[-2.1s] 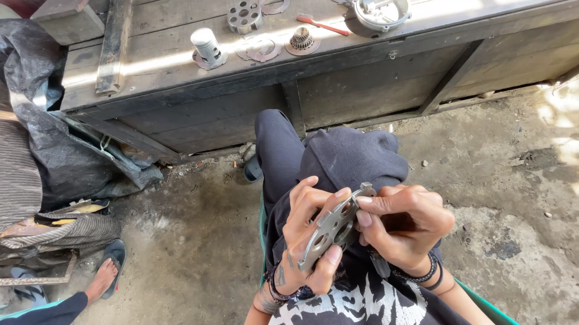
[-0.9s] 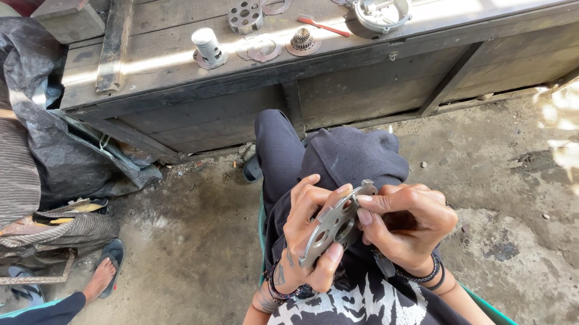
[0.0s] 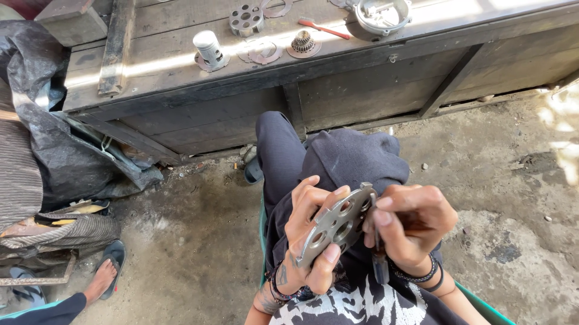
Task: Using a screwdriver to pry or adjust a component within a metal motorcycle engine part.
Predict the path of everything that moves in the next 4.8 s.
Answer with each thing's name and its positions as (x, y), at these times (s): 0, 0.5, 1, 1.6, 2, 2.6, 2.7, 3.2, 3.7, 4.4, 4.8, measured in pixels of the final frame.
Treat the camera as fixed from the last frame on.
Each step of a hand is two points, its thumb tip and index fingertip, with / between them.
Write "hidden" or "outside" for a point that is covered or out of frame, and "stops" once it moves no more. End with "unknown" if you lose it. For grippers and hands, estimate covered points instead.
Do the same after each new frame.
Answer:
screwdriver with blue and amber handle: (378, 246) (393, 243) (350, 262) (470, 265) (464, 246) (464, 254) (463, 257) (459, 254) (457, 229) (462, 238) (460, 238)
left hand: (333, 248)/(345, 191) (334, 247)/(346, 192) (334, 246)/(346, 191) (335, 247)/(347, 190) (342, 251)/(348, 191) (347, 248)/(348, 192) (346, 247)/(348, 192) (343, 248)/(345, 193) (346, 250)/(348, 193) (351, 250)/(351, 192) (349, 247)/(349, 192)
right hand: (380, 207)/(388, 205) (390, 212)/(378, 215) (369, 213)/(373, 213) (406, 232)/(397, 216) (395, 221)/(390, 218) (391, 223)/(384, 223) (391, 224)/(382, 224) (386, 222)/(377, 224) (398, 228)/(388, 212) (399, 226)/(394, 216) (392, 230)/(381, 220)

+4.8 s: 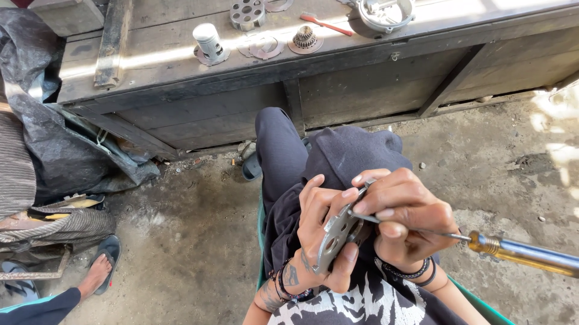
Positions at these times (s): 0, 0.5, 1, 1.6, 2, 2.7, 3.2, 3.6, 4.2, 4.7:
round perforated metal clutch plate with hub: (339, 232) (338, 233) (341, 234) (340, 233) (340, 233) (345, 234) (333, 225) (334, 225) (333, 223) (336, 221)
screwdriver with blue and amber handle: (467, 238) (468, 233) (468, 236) (467, 236) (470, 233) (473, 226) (466, 227) (465, 232) (448, 252) (459, 239)
left hand: (352, 246)/(353, 191) (350, 247)/(350, 193) (352, 247)/(356, 196) (352, 245)/(355, 192) (352, 245)/(355, 194) (354, 247)/(359, 197) (321, 240)/(329, 193) (322, 240)/(332, 198) (326, 242)/(338, 190) (329, 240)/(345, 199)
right hand: (397, 230)/(385, 219) (395, 222)/(393, 215) (403, 228)/(396, 216) (401, 225)/(395, 213) (402, 221)/(397, 209) (411, 214)/(406, 208) (417, 220)/(404, 211) (412, 213)/(402, 205) (389, 220)/(381, 216) (390, 207)/(387, 207)

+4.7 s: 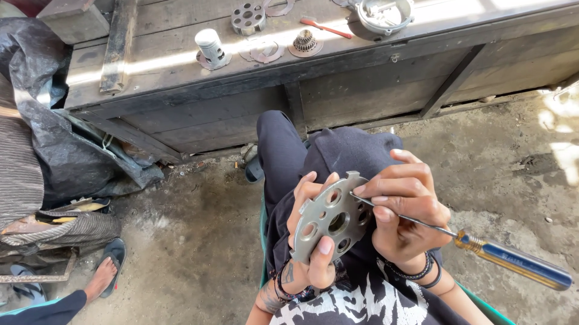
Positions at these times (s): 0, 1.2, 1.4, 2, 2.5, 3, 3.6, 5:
round perforated metal clutch plate with hub: (335, 219) (356, 204) (347, 202) (345, 187) stops
screwdriver with blue and amber handle: (454, 236) (471, 203) (458, 206) (469, 209) (460, 205) (463, 205) (461, 204) (463, 211)
left hand: (327, 238)/(343, 198) (384, 218)/(378, 214) (359, 225)/(371, 223) (348, 196)/(341, 176) (356, 201)/(345, 173) (357, 200)/(348, 172) (358, 202)/(347, 176) (359, 205)/(347, 177)
right hand: (387, 205)/(384, 206) (422, 189)/(410, 188) (404, 183)/(394, 182) (399, 197)/(392, 199) (385, 196)/(382, 202) (388, 191)/(385, 199) (386, 189)/(381, 202) (383, 197)/(381, 203)

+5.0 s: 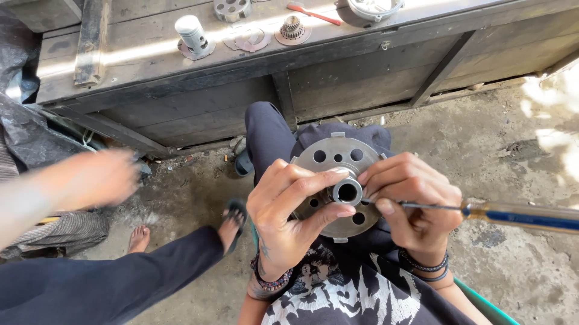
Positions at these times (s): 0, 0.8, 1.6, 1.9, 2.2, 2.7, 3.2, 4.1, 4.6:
screwdriver with blue and amber handle: (463, 209) (465, 201) (465, 201) (466, 199) (468, 202) (467, 203) (468, 202) (468, 210) (470, 186)
right hand: (379, 196)/(377, 201) (384, 184)/(379, 192) (383, 181)/(377, 190) (385, 181)/(379, 189) (384, 186)/(377, 193) (383, 184)/(378, 191) (385, 182)/(380, 192) (384, 186)/(383, 198) (388, 173)/(380, 183)

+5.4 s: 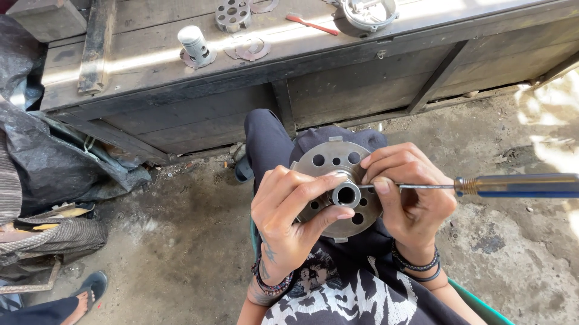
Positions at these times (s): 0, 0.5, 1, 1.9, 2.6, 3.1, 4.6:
screwdriver with blue and amber handle: (459, 187) (459, 184) (458, 177) (458, 211) (457, 208) (454, 212) (447, 224)
left hand: (352, 208)/(339, 178) (351, 209)/(339, 179) (354, 207)/(342, 177) (351, 208)/(338, 178) (352, 207)/(339, 177) (312, 226)/(337, 178) (372, 243)/(314, 173)
right hand: (380, 175)/(375, 185) (380, 175)/(377, 189) (381, 170)/(378, 182) (377, 196)/(374, 196) (378, 190)/(374, 193) (374, 196)/(374, 201) (371, 205)/(368, 210)

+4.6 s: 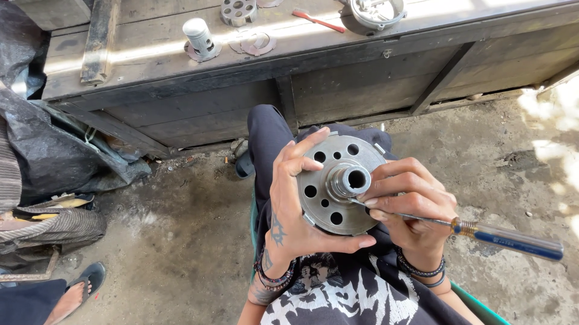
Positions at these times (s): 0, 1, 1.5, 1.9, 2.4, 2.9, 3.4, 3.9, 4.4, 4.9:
round perforated metal clutch plate with hub: (343, 185) (345, 198) (361, 233) (352, 223) (341, 187) (345, 189) stops
screwdriver with blue and amber handle: (452, 225) (488, 213) (489, 234) (481, 233) (457, 220) (455, 225) (461, 218) (464, 211) (457, 217) (461, 210)
left hand: (377, 241)/(320, 170) (368, 264)/(325, 177) (314, 231)/(333, 226) (317, 234)/(327, 216) (372, 248)/(316, 181) (381, 244)/(316, 187) stops
right hand: (376, 203)/(373, 208) (430, 222)/(419, 221) (446, 257)/(436, 256) (424, 254)/(414, 247) (386, 213)/(381, 210) (380, 213)/(373, 211) (387, 209)/(381, 206) (392, 202)/(383, 201) (383, 213)/(374, 209) (392, 205)/(382, 202)

